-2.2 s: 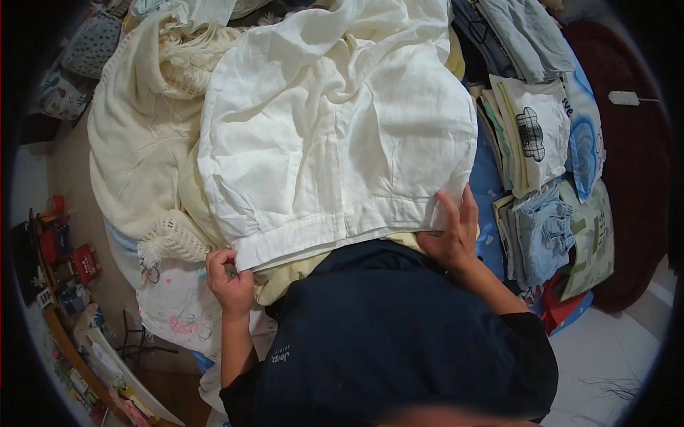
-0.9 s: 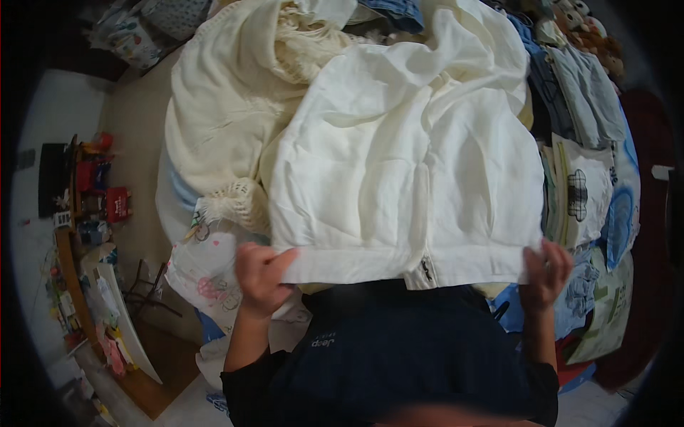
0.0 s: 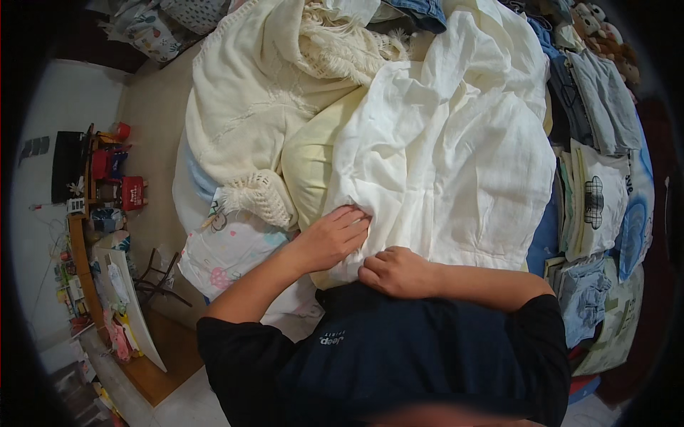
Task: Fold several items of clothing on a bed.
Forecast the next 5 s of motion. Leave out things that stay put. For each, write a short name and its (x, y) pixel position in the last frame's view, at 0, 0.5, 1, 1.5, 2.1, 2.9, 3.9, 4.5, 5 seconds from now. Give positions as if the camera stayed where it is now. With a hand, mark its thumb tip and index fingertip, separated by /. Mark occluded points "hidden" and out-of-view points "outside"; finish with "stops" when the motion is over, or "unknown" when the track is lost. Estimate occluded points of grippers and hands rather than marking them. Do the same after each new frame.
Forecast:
white linen trousers: (454, 144) (461, 137) (454, 140) (463, 141) (456, 135) (449, 130) (457, 138) (451, 152) (452, 147)
left hand: (352, 244)/(363, 228) (408, 177)/(410, 138) (359, 205)/(362, 177) (461, 275)/(476, 268) (477, 286)/(493, 270) (475, 295)/(489, 282) (475, 297)/(487, 291) (337, 263)/(357, 248) (325, 260)/(343, 246)
right hand: (371, 282)/(374, 275) (371, 287)/(372, 279) (405, 276)/(398, 264) (515, 248)/(514, 253) (505, 243)/(504, 231) (482, 219)/(489, 183) (524, 169)/(540, 149) (526, 277)/(528, 259) (513, 276)/(504, 255)

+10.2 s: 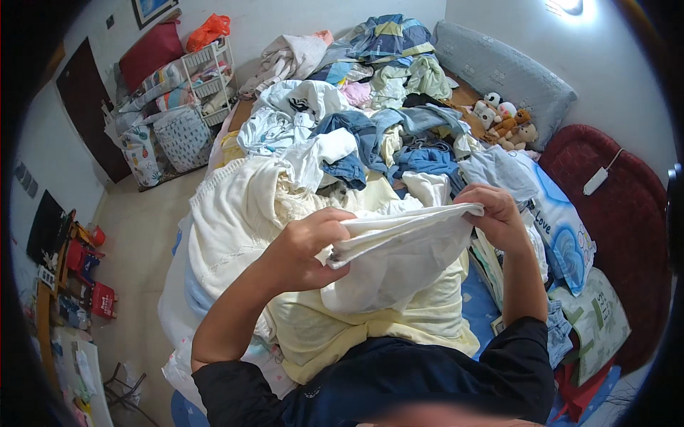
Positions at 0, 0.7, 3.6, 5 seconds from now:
white linen trousers: (393, 258) (394, 254) (478, 169) (509, 200)
left hand: (345, 261)/(345, 241) (347, 245)/(346, 231) (305, 118)/(327, 102) (412, 254)/(390, 236)
right hand: (465, 217)/(457, 208) (453, 253)/(435, 176) unknown

